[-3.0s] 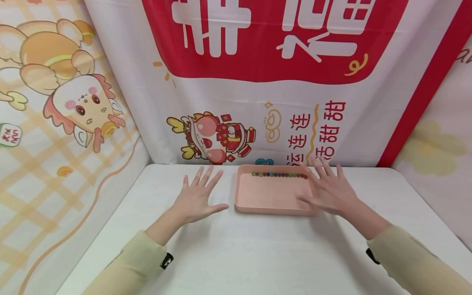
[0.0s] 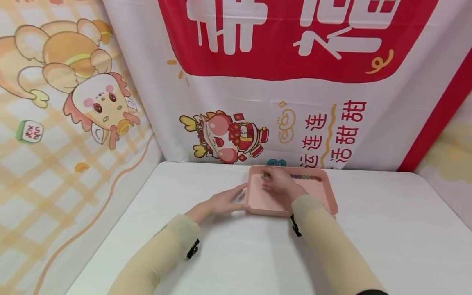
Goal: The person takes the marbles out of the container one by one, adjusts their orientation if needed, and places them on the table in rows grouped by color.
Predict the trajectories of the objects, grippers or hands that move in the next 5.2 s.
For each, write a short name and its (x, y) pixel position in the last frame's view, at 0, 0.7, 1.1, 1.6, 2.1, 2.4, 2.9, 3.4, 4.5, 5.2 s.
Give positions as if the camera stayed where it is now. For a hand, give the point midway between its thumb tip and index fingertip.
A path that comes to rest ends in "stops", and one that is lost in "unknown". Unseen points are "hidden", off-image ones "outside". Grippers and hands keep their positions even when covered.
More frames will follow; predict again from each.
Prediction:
green glass marble: (263, 175) (262, 176) (261, 176) (261, 177) (264, 176) (266, 176) (269, 176) (275, 175) (257, 214) (248, 238)
right hand: (256, 176) (256, 178) (256, 178) (257, 180) (258, 179) (260, 183) (265, 179) (271, 176) (251, 215) (243, 238)

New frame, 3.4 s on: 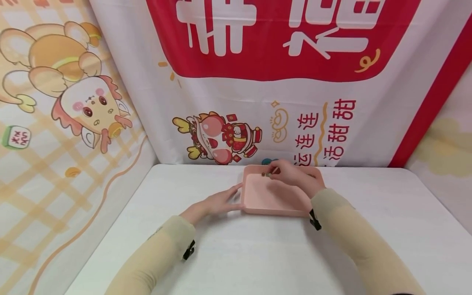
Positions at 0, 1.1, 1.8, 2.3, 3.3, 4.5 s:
green glass marble: (268, 175) (251, 214) (243, 238) stops
right hand: (265, 176) (245, 215) (238, 238) (238, 237) (243, 234) (264, 177)

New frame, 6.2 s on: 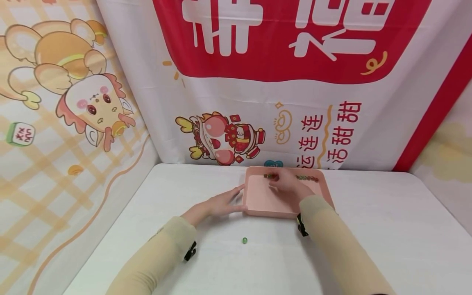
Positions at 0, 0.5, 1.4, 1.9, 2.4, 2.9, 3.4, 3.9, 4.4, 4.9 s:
green glass marble: (269, 176) (269, 177) (269, 181) (270, 178) (271, 183) (268, 197) (265, 216) (257, 232) (255, 240) (255, 240)
right hand: (264, 178) (265, 181) (265, 182) (269, 180) (266, 185) (263, 198) (260, 217) (253, 232) (251, 240) (250, 241)

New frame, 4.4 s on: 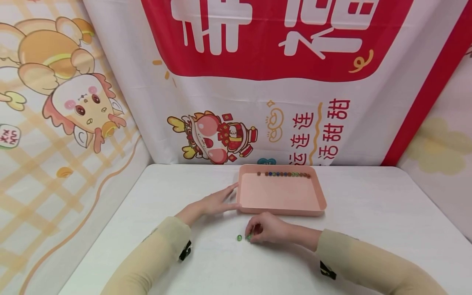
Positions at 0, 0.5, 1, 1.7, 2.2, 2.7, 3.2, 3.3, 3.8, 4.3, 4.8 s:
right hand: (245, 238) (244, 238) (244, 236) (262, 208) (273, 188) (275, 181) (276, 175) (276, 175) (268, 177) (268, 178) (270, 181)

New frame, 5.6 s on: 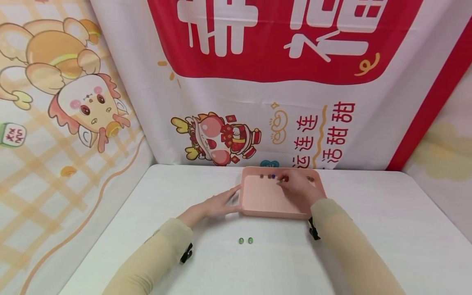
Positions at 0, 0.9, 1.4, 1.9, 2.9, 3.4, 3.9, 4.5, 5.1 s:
green glass marble: (278, 182) (286, 178) (285, 182) (279, 196) (262, 233) (261, 239) stops
right hand: (274, 183) (280, 179) (280, 183) (275, 197) (257, 233) (256, 239) (255, 240) (256, 235) (266, 204)

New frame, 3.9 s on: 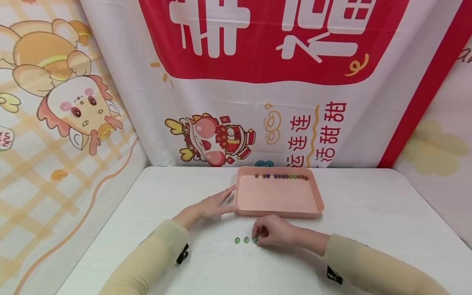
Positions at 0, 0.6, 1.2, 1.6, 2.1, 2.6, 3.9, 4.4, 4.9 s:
right hand: (251, 240) (252, 235) (261, 204) (275, 183) (280, 180) (287, 179) stops

